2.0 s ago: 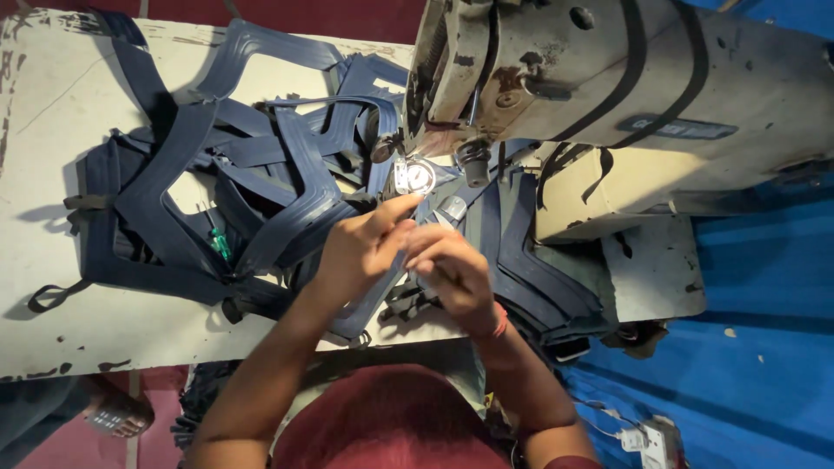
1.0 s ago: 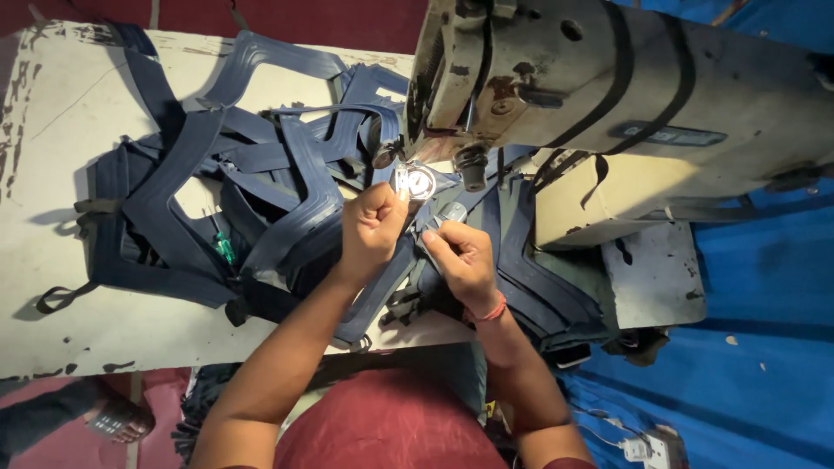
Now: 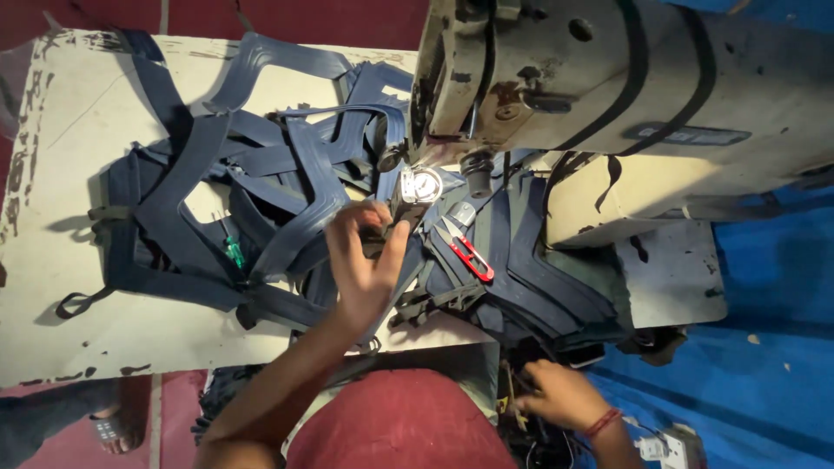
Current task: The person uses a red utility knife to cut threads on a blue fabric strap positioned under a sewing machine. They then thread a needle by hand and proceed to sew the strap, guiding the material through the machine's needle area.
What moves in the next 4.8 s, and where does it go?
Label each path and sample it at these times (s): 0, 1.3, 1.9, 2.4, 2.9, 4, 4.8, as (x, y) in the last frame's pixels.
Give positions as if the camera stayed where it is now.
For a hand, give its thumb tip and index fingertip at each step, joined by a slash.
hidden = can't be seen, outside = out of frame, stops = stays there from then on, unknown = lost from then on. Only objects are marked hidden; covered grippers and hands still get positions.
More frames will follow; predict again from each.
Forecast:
left hand: (407, 237)/(384, 216) (415, 231)/(413, 232) (410, 211)/(401, 209) (407, 212)/(397, 208) (404, 213)/(394, 210) stops

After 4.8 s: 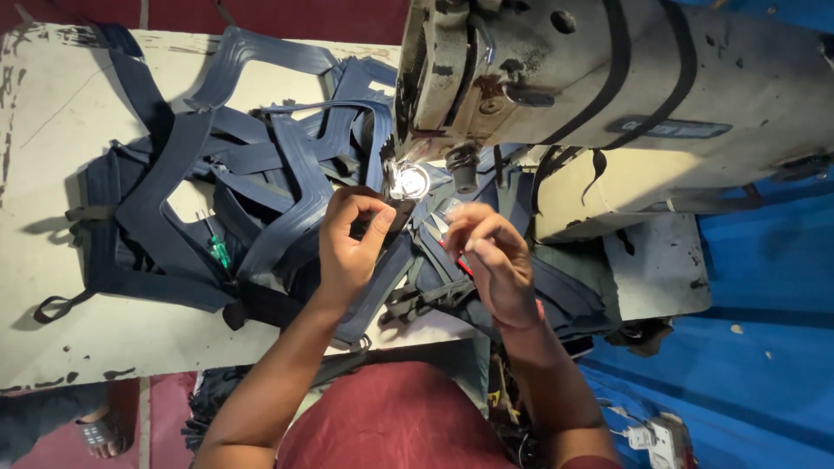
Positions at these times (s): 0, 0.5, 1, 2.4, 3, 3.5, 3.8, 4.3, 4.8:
red thread snips: (456, 257) (456, 257) (456, 257) (456, 257) (456, 257) (456, 257) (456, 257) (456, 257) (470, 247)
metal bobbin cover: (450, 210) (450, 210) (450, 210) (450, 210) (450, 210) (458, 189) (463, 177) (419, 169) (400, 175)
left hand: (390, 213)/(382, 211) (392, 215)/(387, 216) (392, 210)/(388, 211) (391, 227)/(387, 229) (375, 224)/(374, 216) (384, 244)/(387, 237) (388, 252)/(390, 246) (395, 255)/(398, 249) (398, 256)/(400, 250)
right hand: (475, 243)/(473, 252) (627, 288)/(619, 275) (793, 158)/(814, 135) (410, 188)/(410, 185) (442, 226)/(445, 213) (441, 209)/(458, 194) (463, 179)/(464, 172) (436, 165)/(436, 166) (423, 154)/(415, 161)

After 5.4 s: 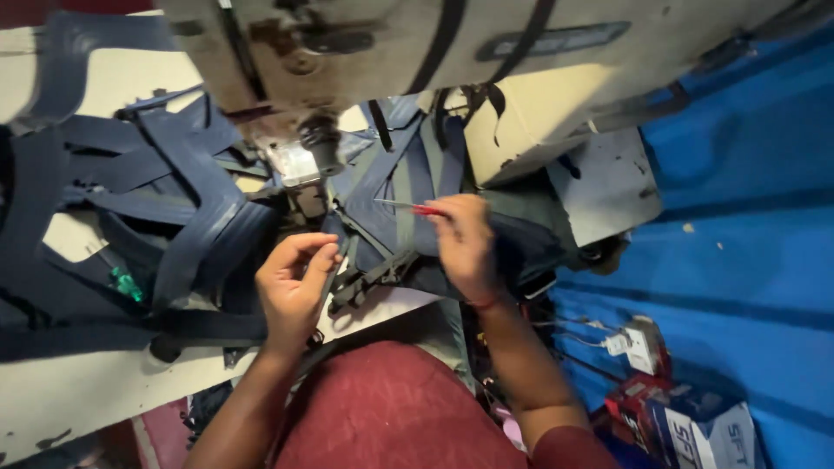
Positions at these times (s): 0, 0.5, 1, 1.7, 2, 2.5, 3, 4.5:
red thread snips: (417, 207) (566, 217) (548, 227) stops
green-handled screwdriver: (121, 279) (121, 279) (121, 279) (231, 270) (398, 274) (573, 207) (524, 221) (524, 221)
blue V-shaped fabric strap: (293, 332) (293, 332) (293, 332) (293, 332) (293, 332) (296, 321) (306, 331) (308, 345)
left hand: (332, 249)/(330, 241) (342, 251)/(342, 243) (300, 269)/(296, 263) (265, 275)/(251, 264) (412, 294)/(409, 263) (294, 338)/(294, 289) (296, 337)/(306, 317) (313, 305)/(310, 309)
right hand: (441, 216)/(441, 207) (574, 212)/(590, 206) (342, 226)/(334, 220) (402, 273)/(401, 257) (427, 291)/(426, 277) (579, 209)/(587, 204) (366, 296)/(353, 272) (419, 206)/(416, 208)

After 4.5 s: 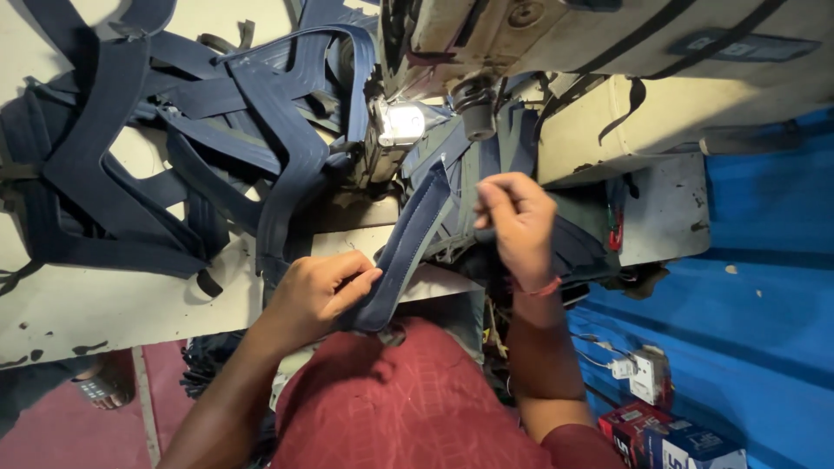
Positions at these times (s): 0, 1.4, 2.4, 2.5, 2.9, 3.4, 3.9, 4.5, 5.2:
red thread snips: (615, 231) (615, 210) (436, 259) (443, 246) (539, 239) (634, 232) (629, 217) stops
blue V-shaped fabric strap: (369, 317) (373, 321) (371, 322) (369, 325) (371, 327) (364, 325) (404, 318) (483, 283) (428, 307)
left hand: (375, 276)/(367, 280) (385, 286)/(380, 288) (375, 289)/(368, 292) (374, 292)/(368, 294) (372, 295)/(367, 297) (373, 289)/(368, 287) (410, 287)/(416, 272) (372, 297)/(376, 287) (331, 193)/(340, 216)
right hand: (489, 189)/(483, 190) (604, 213)/(617, 206) (479, 268)/(451, 251) (458, 247)/(429, 240) (456, 215)/(434, 215) (667, 218)/(667, 216) (497, 253)/(523, 203) (507, 220)/(524, 178) (479, 292)/(530, 287)

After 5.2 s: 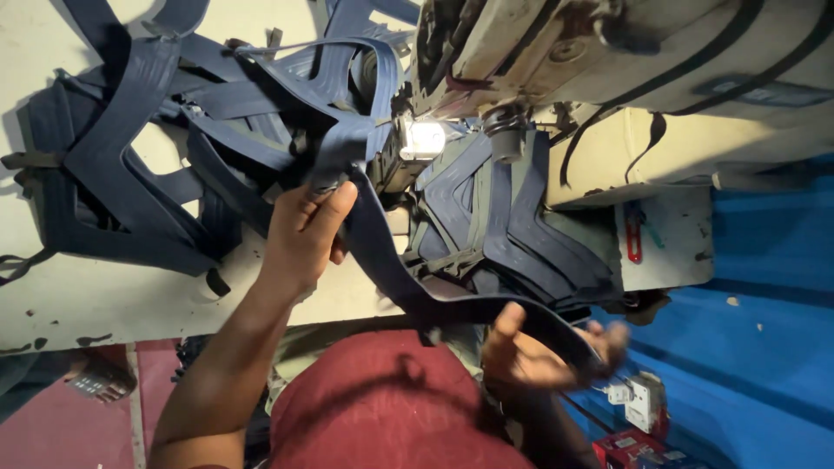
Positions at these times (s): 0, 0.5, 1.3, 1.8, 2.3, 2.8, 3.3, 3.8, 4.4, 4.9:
blue V-shaped fabric strap: (427, 310) (304, 289) (388, 294) (387, 276) (386, 268) (406, 288) (411, 280) (411, 265) (413, 253) (404, 209)
left hand: (346, 189)/(352, 212) (383, 133)/(375, 136) (375, 140)/(375, 130) (388, 158)/(403, 139) (388, 131)/(388, 121) (400, 187)/(392, 158) (404, 198)/(391, 168) (398, 199)/(386, 166) (398, 237)/(393, 212) (387, 228)/(382, 219)
right hand: (484, 297)/(536, 294) (405, 273)/(422, 223) (413, 293)/(410, 269) (435, 177)/(444, 146) (430, 143)/(431, 134) (428, 148)/(430, 137) (431, 135)/(433, 127) (451, 148)/(462, 134) (468, 252)/(454, 235) (464, 208)/(449, 193)

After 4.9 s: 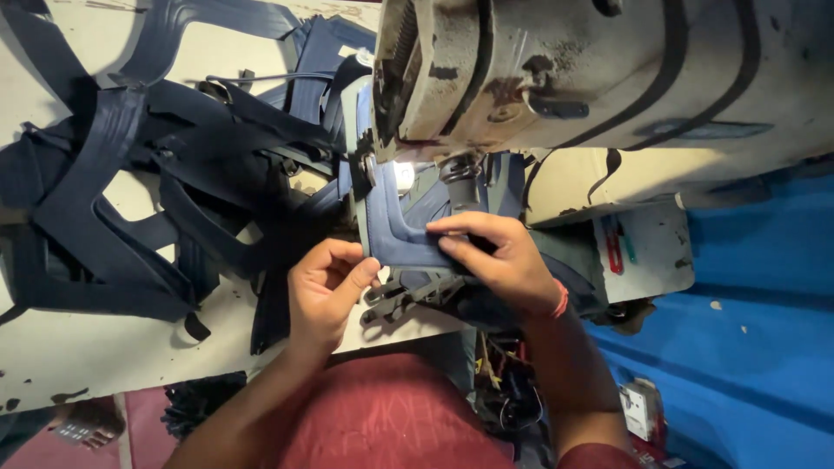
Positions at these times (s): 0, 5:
blue V-shaped fabric strap: (388, 249) (346, 79)
left hand: (373, 268)/(367, 258) (257, 296)/(298, 282)
right hand: (447, 246)/(432, 231) (760, 201)/outside

